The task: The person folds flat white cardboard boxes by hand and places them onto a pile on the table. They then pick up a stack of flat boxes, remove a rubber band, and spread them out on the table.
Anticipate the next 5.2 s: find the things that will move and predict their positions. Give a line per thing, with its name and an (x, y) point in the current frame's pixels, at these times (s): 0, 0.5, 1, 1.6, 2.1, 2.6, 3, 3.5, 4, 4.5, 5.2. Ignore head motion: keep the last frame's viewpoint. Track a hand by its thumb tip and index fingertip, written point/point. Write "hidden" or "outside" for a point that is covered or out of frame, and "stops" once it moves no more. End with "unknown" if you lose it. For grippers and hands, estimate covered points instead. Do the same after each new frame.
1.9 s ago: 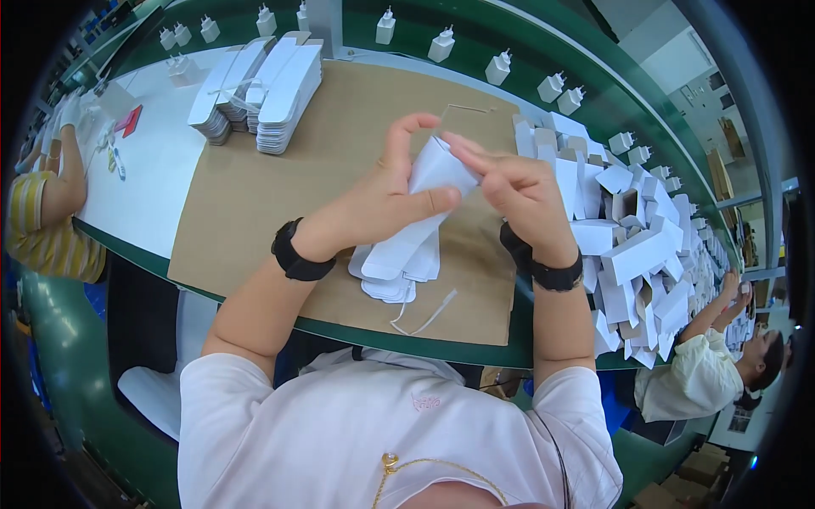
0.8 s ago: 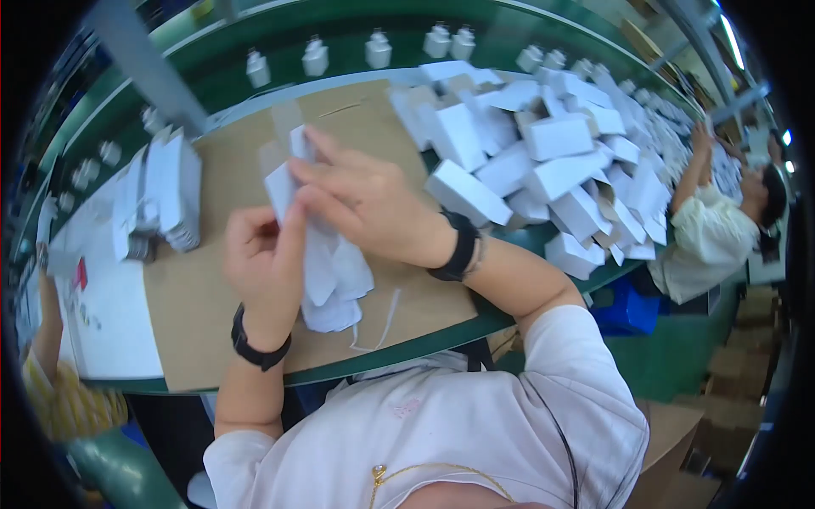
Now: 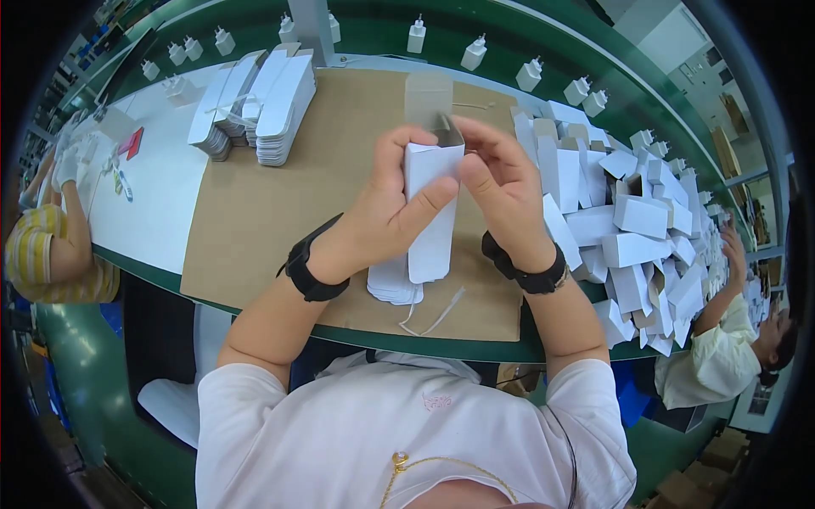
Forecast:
white cardboard box: (432, 204) (428, 217) (414, 219) hidden hidden hidden hidden hidden hidden hidden hidden
white cardboard box: hidden hidden hidden (405, 225) (412, 207) (427, 204) (419, 210) (412, 232) (416, 220) (425, 209) hidden
left hand: (453, 193)/(425, 132) (454, 193)/(426, 126) (458, 207)/(425, 122) (400, 228)/(390, 161) (387, 188)/(383, 168) (415, 177)/(396, 181) (430, 193)/(403, 142) (409, 172)/(405, 155) (449, 202)/(415, 140) (435, 181)/(398, 131) (404, 185)/(386, 170)
right hand: (468, 159)/(462, 142) (479, 169)/(461, 144) (469, 180)/(451, 162) (662, 143)/(677, 131) (456, 193)/(456, 161) (439, 179)/(446, 135) (438, 194)/(452, 172) (433, 169)/(422, 171) (460, 177)/(441, 155) (473, 177)/(462, 141) (490, 182)/(490, 153)

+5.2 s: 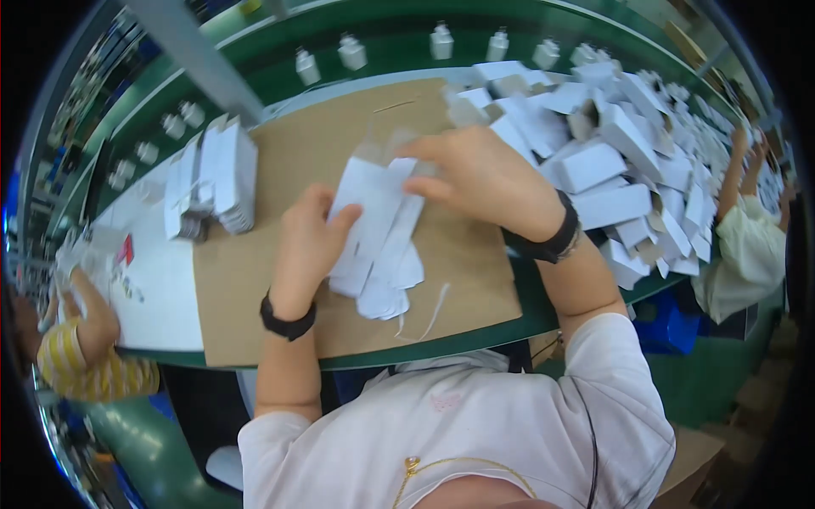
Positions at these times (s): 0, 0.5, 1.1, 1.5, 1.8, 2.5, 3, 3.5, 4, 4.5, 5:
white cardboard box: (369, 216) (368, 194) (371, 236) (367, 233) (364, 231) hidden hidden hidden hidden hidden hidden
white cardboard box: hidden hidden hidden hidden hidden (381, 229) (373, 222) (374, 195) (369, 245) stops
left hand: (354, 209)/(334, 202) (378, 210)/(353, 197) (372, 200)/(354, 166) (386, 212)/(346, 160) (389, 218)/(346, 161) (375, 242)/(345, 212) (364, 229)/(350, 205) (385, 216)/(359, 192) (368, 203)/(353, 175) (382, 215)/(344, 161) (384, 210)/(351, 162)
right hand: (419, 179)/(411, 150) (380, 192)/(384, 162) (380, 188)/(376, 180) (387, 171)/(366, 152) (392, 182)/(369, 165) (589, 67)/(599, 42) (432, 168)/(416, 135) (382, 199)/(394, 167) (378, 186)/(361, 184) (385, 182)/(362, 165) (390, 204)/(367, 183)

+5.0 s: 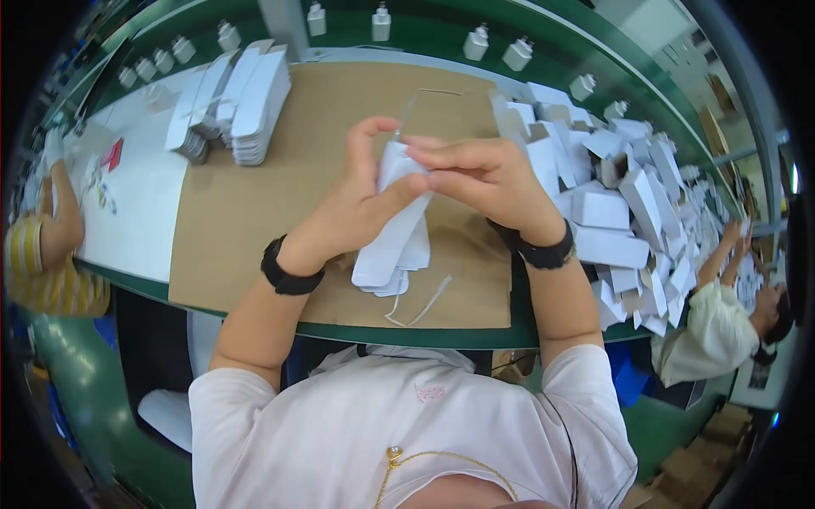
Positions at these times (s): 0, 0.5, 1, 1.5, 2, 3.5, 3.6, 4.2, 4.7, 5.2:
white cardboard box: hidden (384, 220) (380, 212) (387, 199) (408, 185) (450, 176) (628, 112) hidden hidden hidden
left hand: (424, 187)/(397, 129) (381, 214)/(367, 152) (377, 199)/(354, 156) (391, 165)/(374, 144) (441, 207)/(387, 110) (390, 185)/(365, 132) (392, 205)/(367, 148) (388, 226)/(375, 179) (400, 172)/(382, 148) (402, 163)/(375, 131)
right hand: (432, 183)/(414, 155) (666, 125)/(683, 115) (543, 126)/(552, 104) (405, 187)/(404, 139) (419, 169)/(433, 144) (485, 150)/(479, 113) (635, 134)/(650, 112) (581, 109)/(591, 93) (432, 170)/(430, 120) (410, 180)/(419, 158)

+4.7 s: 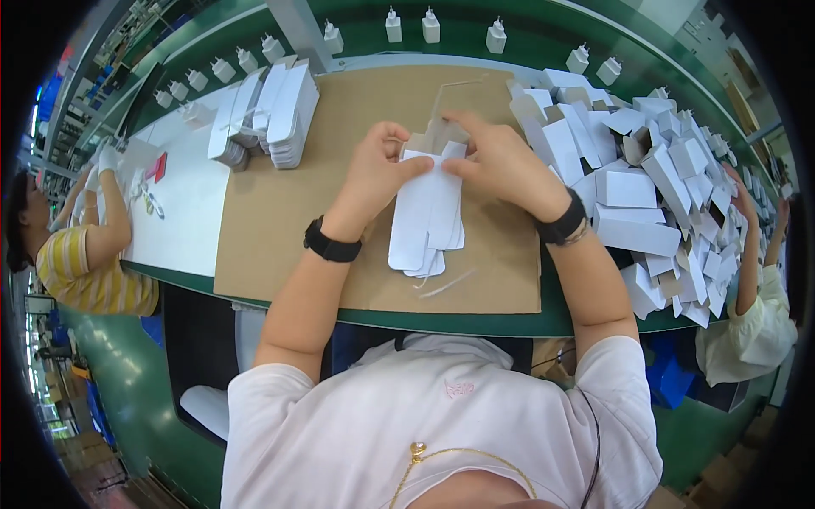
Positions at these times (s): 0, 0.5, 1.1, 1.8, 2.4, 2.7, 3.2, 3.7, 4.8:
white cardboard box: (427, 197) (434, 202) (446, 169) (408, 192) (471, 125) hidden hidden hidden hidden
white cardboard box: hidden hidden hidden hidden (413, 189) (440, 181) (449, 173) (433, 150) (419, 170)
left hand: (430, 161)/(412, 140) (429, 152)/(402, 125) (444, 174)/(400, 105) (431, 176)/(405, 109) (426, 182)/(395, 120) (432, 226)/(417, 161) (434, 210)/(440, 147) (431, 177)/(423, 142) (443, 168)/(399, 113)
right hand: (458, 157)/(452, 110) (437, 167)/(446, 147) (450, 120)/(454, 127) (448, 148)/(429, 129) (520, 111)/(516, 68) (691, 93)/(701, 75) (532, 110)/(529, 81) (465, 143)/(459, 103) (445, 130)/(442, 111)

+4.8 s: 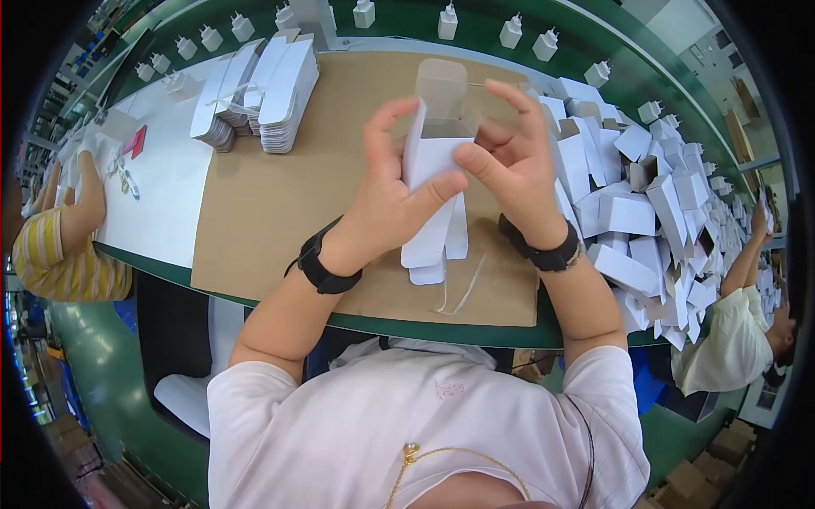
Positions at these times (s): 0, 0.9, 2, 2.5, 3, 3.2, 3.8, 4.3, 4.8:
white cardboard box: (436, 178) (426, 202) (425, 211) (426, 215) (414, 203) (421, 195) (537, 33) stops
white cardboard box: (444, 248) (444, 248) (444, 248) (444, 248) (444, 248) (444, 248) (438, 224) (406, 177) (405, 155)
thin white binding strap: (453, 312) (453, 312) (453, 312) (453, 312) (453, 312) (453, 312) (460, 316) (450, 249) (455, 63)
left hand: (460, 178)/(415, 109) (462, 197)/(428, 116) (458, 186)/(430, 136) (462, 200)/(432, 143) (447, 161)/(404, 127) (441, 142)/(404, 116) (434, 185)/(427, 152) (395, 105)/(375, 81) (447, 164)/(423, 111)
right hand: (473, 138)/(468, 115) (467, 154)/(443, 133) (472, 140)/(459, 117) (457, 148)/(439, 131) (453, 160)/(422, 143) (452, 158)/(430, 118) (481, 95)/(474, 63) (431, 145)/(427, 75) (459, 105)/(462, 55)

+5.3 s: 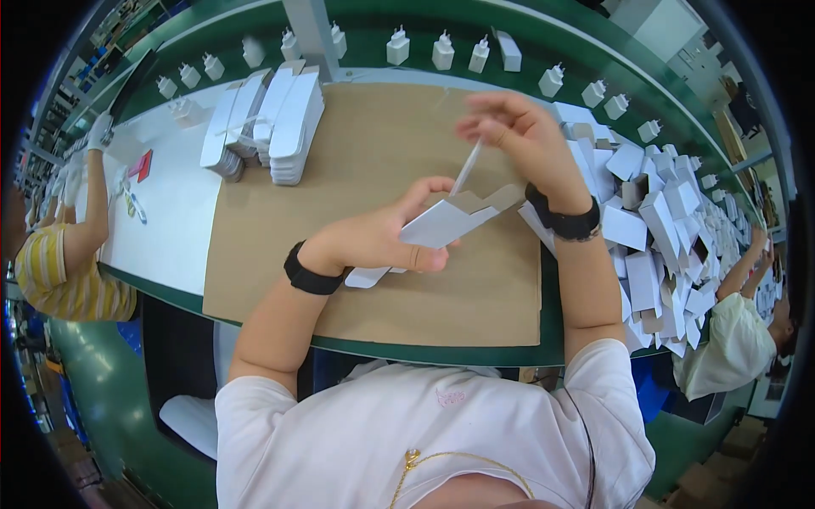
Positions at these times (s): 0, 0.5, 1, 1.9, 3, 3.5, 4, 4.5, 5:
white cardboard box: (436, 227) (427, 237) (452, 226) (531, 248) (403, 213) (432, 203) (438, 215) (464, 216) (456, 218)
thin white binding strap: (467, 165) (631, 95) (727, 443) hidden hidden hidden hidden hidden hidden
left hand: (448, 268)/(459, 190) (415, 242)/(443, 186) (393, 190)/(411, 155) (464, 204)/(453, 156) (450, 203)/(413, 123) (453, 195)/(428, 139) (421, 178)/(402, 132) (444, 199)/(419, 136) (435, 192)/(413, 135)

